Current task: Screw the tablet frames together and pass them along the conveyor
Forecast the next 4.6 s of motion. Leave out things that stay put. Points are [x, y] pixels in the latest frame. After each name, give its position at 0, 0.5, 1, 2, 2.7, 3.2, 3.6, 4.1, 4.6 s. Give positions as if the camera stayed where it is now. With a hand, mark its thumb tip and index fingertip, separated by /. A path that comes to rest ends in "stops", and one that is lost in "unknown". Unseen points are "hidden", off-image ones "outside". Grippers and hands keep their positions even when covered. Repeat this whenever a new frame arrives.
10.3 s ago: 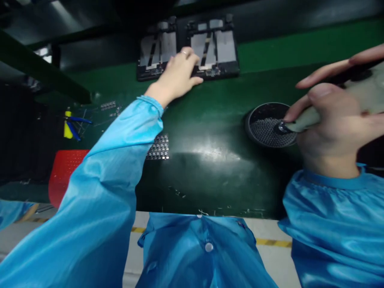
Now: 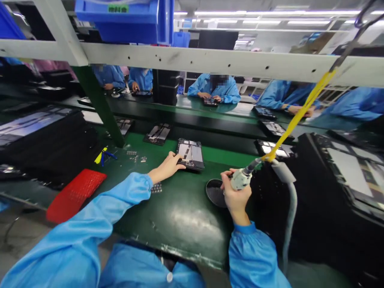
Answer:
pale green electric screwdriver: [241, 178] [240, 176] [238, 172] [243, 176] [233, 175] [213, 172] [198, 169] [178, 165] [175, 166]
black tablet frame with silver panels: [190, 154] [184, 185] [188, 180] stops
tiny circuit board: hidden hidden [153, 168] [169, 214] [172, 182] [175, 185] stops
left hand: [184, 166]/[182, 158] [164, 198]/[163, 182] [156, 175]/[155, 168] [172, 215]/[168, 214] [172, 183]/[172, 180] [175, 188]/[176, 186] [174, 188]/[177, 186] [173, 191]/[175, 179] [175, 191]/[175, 181]

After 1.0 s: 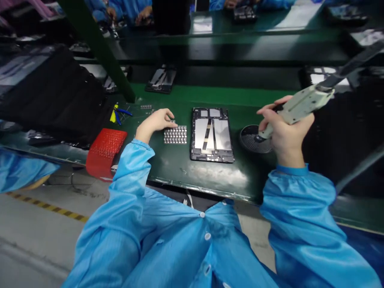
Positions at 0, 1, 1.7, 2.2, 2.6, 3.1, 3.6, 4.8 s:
pale green electric screwdriver: [302, 105] [310, 108] [292, 110] [263, 108] [241, 107] [212, 105] [208, 108] [319, 102]
tiny circuit board: [172, 122] [199, 163] [198, 133] [200, 137] [201, 137] [200, 134] [201, 135] hidden
left hand: [177, 129]/[174, 122] [203, 163]/[199, 163] [198, 133]/[197, 131] [200, 139]/[202, 138] [200, 140]/[203, 137] [198, 143]/[200, 131] [200, 143]/[199, 132] [198, 140]/[201, 131]

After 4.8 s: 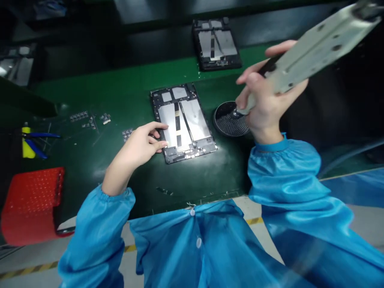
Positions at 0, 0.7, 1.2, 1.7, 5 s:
pale green electric screwdriver: [306, 58] [276, 79] [218, 103] [154, 128] hidden
left hand: [168, 143]/[168, 130] [170, 143]/[167, 129] [171, 145]/[171, 130] [167, 143]/[165, 139] unknown
right hand: [247, 74]/[261, 54] [238, 86]/[249, 69] unknown

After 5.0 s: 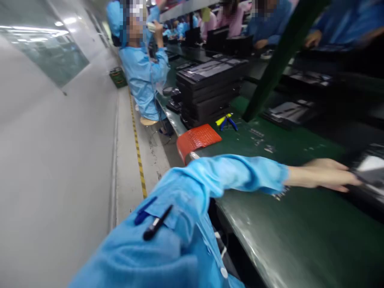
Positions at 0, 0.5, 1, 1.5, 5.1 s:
tiny circuit board: hidden hidden [275, 155] [278, 157] [295, 209]

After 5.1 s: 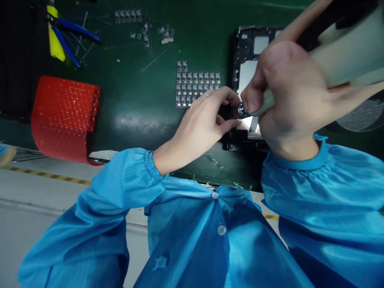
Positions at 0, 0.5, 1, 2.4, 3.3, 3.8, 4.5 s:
pale green electric screwdriver: [342, 56] hidden hidden hidden outside hidden hidden
black tablet frame with silver panels: [252, 84] [252, 84] [252, 84] [252, 84] [252, 84] [283, 91] hidden
left hand: [236, 123]/[237, 110] [231, 121]/[232, 109] [235, 118]/[230, 105] [229, 117]/[240, 107] [230, 113]/[234, 113] [263, 146]/[273, 124] outside

